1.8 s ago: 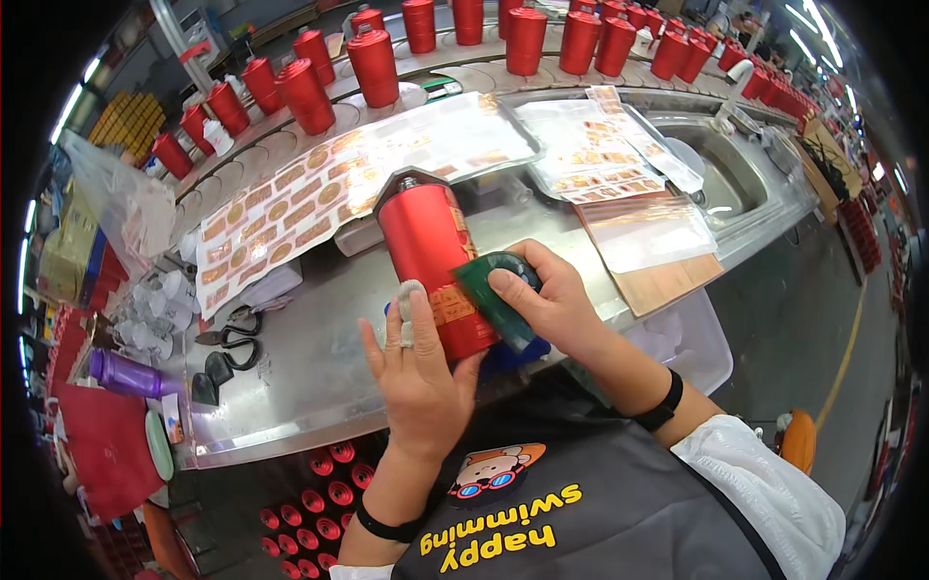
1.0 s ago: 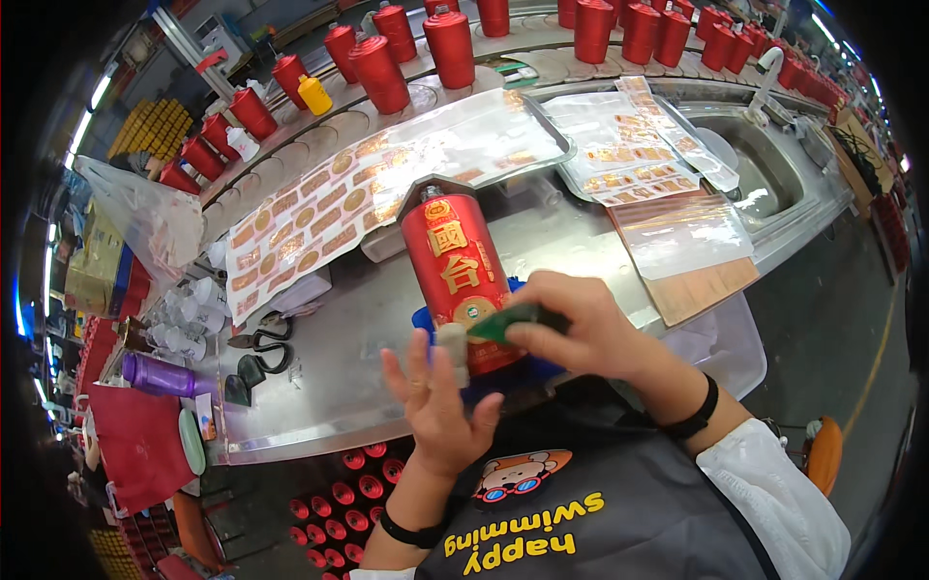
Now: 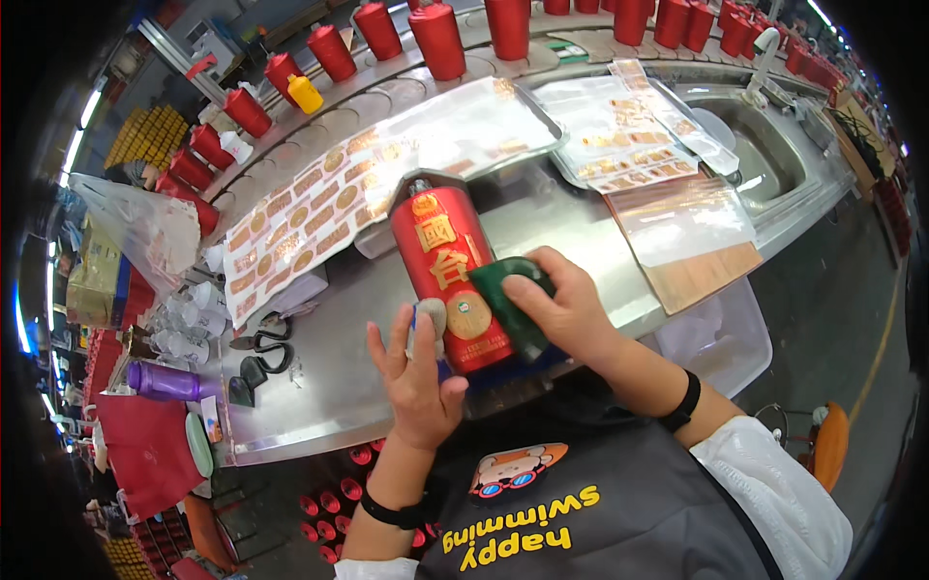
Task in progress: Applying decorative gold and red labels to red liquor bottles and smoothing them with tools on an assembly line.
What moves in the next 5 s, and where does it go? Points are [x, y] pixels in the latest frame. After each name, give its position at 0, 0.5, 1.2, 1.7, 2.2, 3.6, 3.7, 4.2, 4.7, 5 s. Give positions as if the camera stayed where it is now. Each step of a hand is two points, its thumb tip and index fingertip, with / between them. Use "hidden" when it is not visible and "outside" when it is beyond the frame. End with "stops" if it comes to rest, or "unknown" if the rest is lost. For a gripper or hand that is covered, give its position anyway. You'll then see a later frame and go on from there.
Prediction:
green plastic scraper: [509, 299] [508, 250] [532, 316] [571, 306] [683, 229] [590, 307] [557, 306] [562, 307] [589, 316] [593, 319]
thin gold decal strip: hidden hidden hidden hidden hidden [520, 382] [519, 382] [500, 357] [509, 354] [514, 353]
left hand: [470, 380]/[428, 316] [469, 324]/[452, 258] [404, 296]/[379, 251] [485, 361]/[414, 302] [479, 368]/[408, 309] [523, 398]/[460, 316] [519, 401]/[490, 343] [461, 364]/[453, 367] [468, 365]/[442, 345] [474, 360]/[440, 339]
right hand: [505, 287]/[512, 275] [502, 249]/[506, 228] [535, 334]/[527, 306] [568, 315]/[564, 293] [682, 211]/[664, 189] [581, 368]/[579, 358] [554, 377]/[554, 362] [541, 347]/[550, 341] [557, 341]/[565, 337] [560, 339]/[568, 335]

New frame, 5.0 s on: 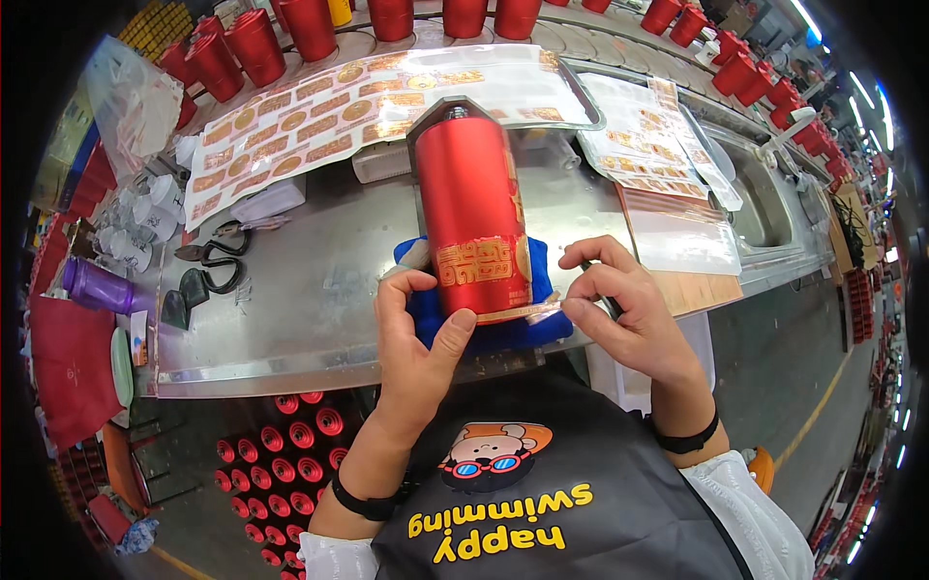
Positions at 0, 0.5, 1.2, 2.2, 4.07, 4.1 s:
left hand: [466, 311]/[428, 281] [476, 310]/[425, 268] [446, 343]/[434, 331] [474, 341]/[500, 343] [472, 333]/[491, 344] [468, 335]/[486, 342]

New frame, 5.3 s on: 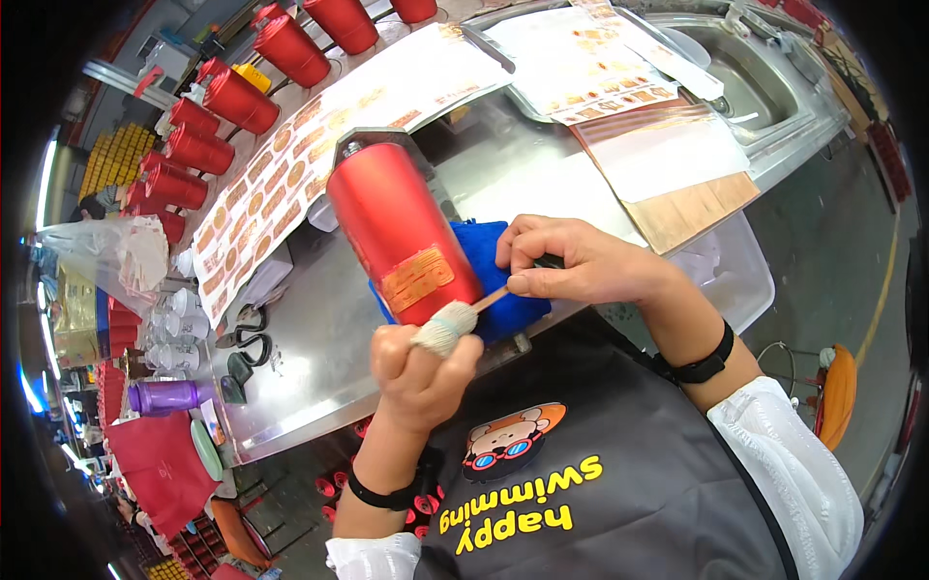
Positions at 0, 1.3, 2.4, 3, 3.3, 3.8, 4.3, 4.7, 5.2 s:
green plastic scraper: [547, 262] [531, 273] [533, 274] [531, 283] [530, 289] [528, 299] [508, 328] [520, 324] [517, 318]
thin gold decal strip: [488, 300] [468, 312] [485, 301] [448, 325] [459, 319] [464, 316] [425, 335] [458, 320] [455, 320]
left hand: [454, 340]/[471, 343] [448, 339]/[458, 346] [456, 337]/[475, 341] [433, 336]/[372, 282] [434, 324]/[374, 275] [435, 321]/[374, 272] [444, 317]/[377, 270] [433, 320]/[378, 271] [433, 319]/[378, 272]
right hand: [516, 290]/[527, 288] [497, 299]/[513, 291] [498, 301]/[509, 291] [482, 318]/[447, 252] [480, 317]/[448, 251] [517, 296]/[498, 256] [492, 313]/[481, 296] [503, 314]/[494, 297] [502, 306]/[494, 290]

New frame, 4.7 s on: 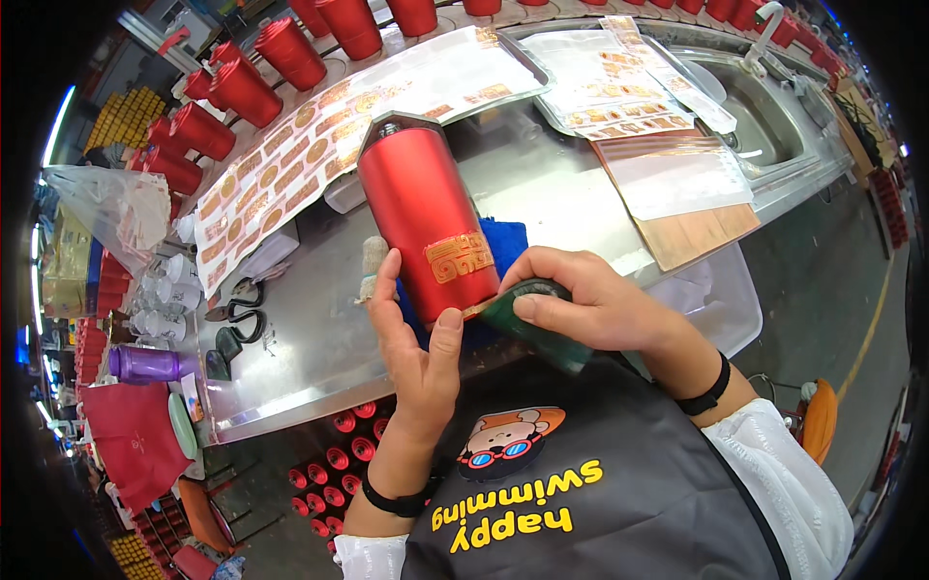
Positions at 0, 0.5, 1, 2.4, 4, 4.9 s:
thin gold decal strip: [472, 312] [468, 312] [467, 312] [470, 312] [476, 310] [434, 325]

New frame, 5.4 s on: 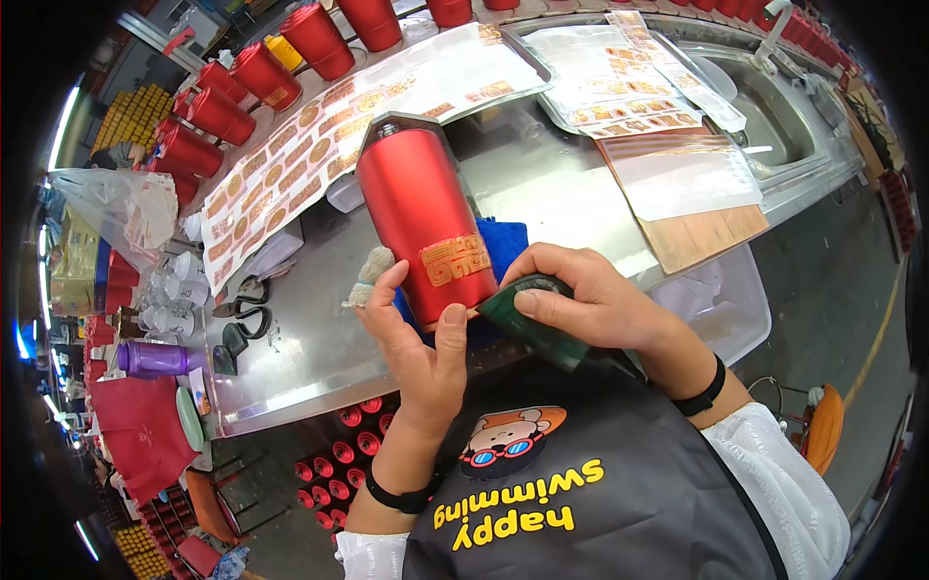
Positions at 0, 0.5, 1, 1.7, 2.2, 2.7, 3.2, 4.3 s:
green plastic scraper: [533, 319] [541, 312] [548, 293] [530, 285] [544, 307] [543, 304] [539, 306] hidden
thin gold decal strip: [472, 313] [464, 316] [491, 300] [462, 313] [489, 305] [483, 306] [465, 316] [473, 311]
left hand: [454, 305]/[398, 265] [433, 343]/[410, 323] [462, 335]/[478, 329] [425, 339]/[408, 320] [455, 328]/[469, 305] [457, 326]/[467, 307] [453, 327]/[447, 318] [444, 317]/[440, 307]
right hand: [520, 305]/[509, 289] [529, 297]/[519, 285] [538, 284]/[534, 262] [528, 302]/[514, 277] [538, 305]/[525, 272] stops

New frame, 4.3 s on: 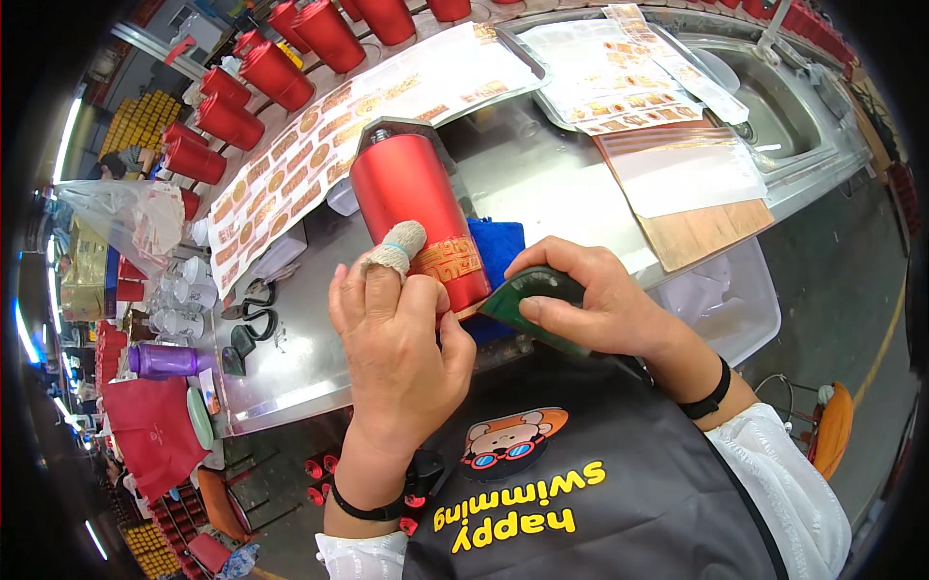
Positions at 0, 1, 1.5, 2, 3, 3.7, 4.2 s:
left hand: [438, 317]/[432, 309] [437, 317]/[433, 308] [440, 317]/[434, 306] [440, 316]/[436, 305] [446, 309]/[414, 280] [441, 310]/[409, 274] [446, 307]/[407, 270]

